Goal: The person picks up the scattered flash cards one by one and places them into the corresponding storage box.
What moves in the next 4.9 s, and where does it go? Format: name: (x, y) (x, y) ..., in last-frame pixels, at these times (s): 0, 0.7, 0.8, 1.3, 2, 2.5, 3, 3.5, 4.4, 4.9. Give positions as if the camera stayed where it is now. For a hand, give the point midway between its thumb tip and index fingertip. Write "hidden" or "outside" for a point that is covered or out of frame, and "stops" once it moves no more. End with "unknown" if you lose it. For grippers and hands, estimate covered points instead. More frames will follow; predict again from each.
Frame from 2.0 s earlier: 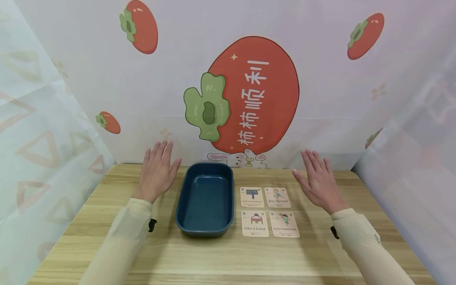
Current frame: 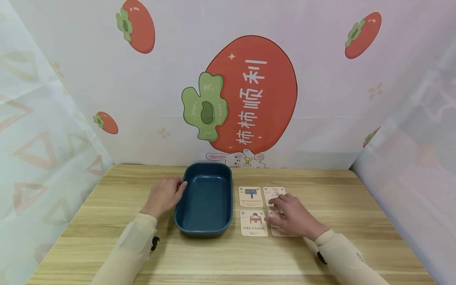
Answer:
right hand: (268, 213) (266, 219) (267, 219) (276, 219) (287, 222) (290, 223) (290, 223) (291, 224) (293, 219) (295, 215)

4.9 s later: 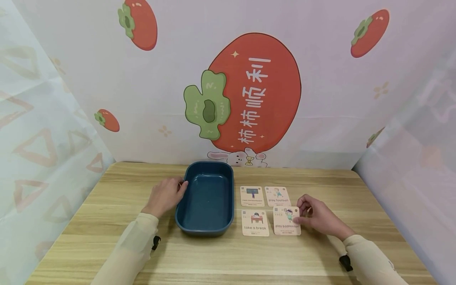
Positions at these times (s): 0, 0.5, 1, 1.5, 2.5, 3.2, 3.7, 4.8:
play badminton flash card: (287, 221) (287, 220) (286, 220) (286, 219) (272, 202) (246, 199) (237, 199) (221, 202)
right hand: (297, 215) (296, 214) (298, 213) (299, 217) (285, 205) (259, 201) (250, 200) (231, 202)

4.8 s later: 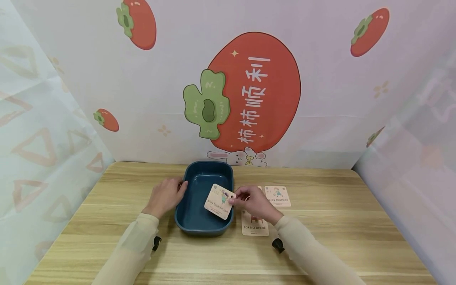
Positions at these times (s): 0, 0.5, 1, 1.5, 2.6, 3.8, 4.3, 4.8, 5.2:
play badminton flash card: (220, 202) (219, 204) (218, 204) (209, 210) stops
right hand: (230, 202) (227, 202) (229, 199) (231, 199) (250, 207) (262, 224) (263, 225) (264, 222) (265, 219)

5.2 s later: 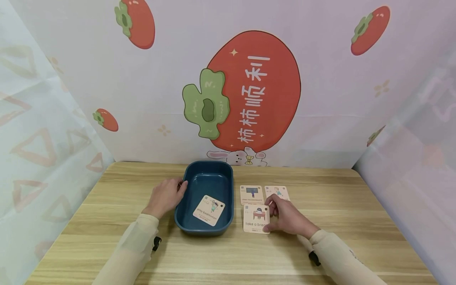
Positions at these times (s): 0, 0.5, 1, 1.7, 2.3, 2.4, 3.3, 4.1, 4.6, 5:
take a break flash card: (256, 219) (256, 218) (256, 215) (256, 211) (250, 195) (248, 194) (230, 193) (224, 200) stops
right hand: (265, 219) (266, 214) (268, 213) (269, 212) (264, 200) (261, 199) (242, 196) (232, 202) stops

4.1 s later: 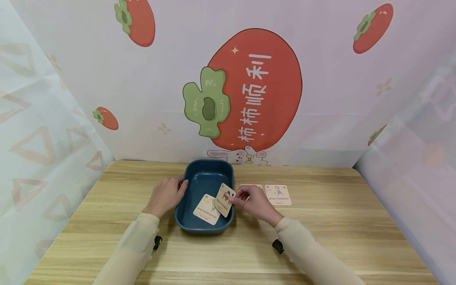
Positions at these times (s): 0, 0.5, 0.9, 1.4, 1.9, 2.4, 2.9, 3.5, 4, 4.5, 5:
take a break flash card: (224, 199) (223, 200) (222, 199) (220, 200) (218, 199) (206, 205) stops
right hand: (232, 201) (232, 201) (230, 200) (229, 200) (228, 201) (229, 202) (238, 200) (253, 199) (269, 198) (278, 197) (283, 196)

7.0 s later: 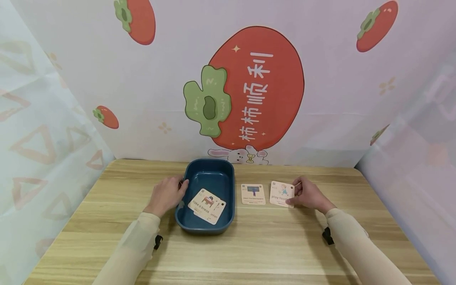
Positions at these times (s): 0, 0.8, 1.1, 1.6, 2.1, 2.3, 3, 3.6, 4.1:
play football flash card: (282, 194) (283, 195) (283, 197) (285, 196) (280, 190) (277, 188) (267, 186) (255, 185) (243, 187)
right hand: (292, 195) (296, 193) (296, 197) (297, 198) (292, 194) (289, 192) (280, 191) (268, 190) (256, 192)

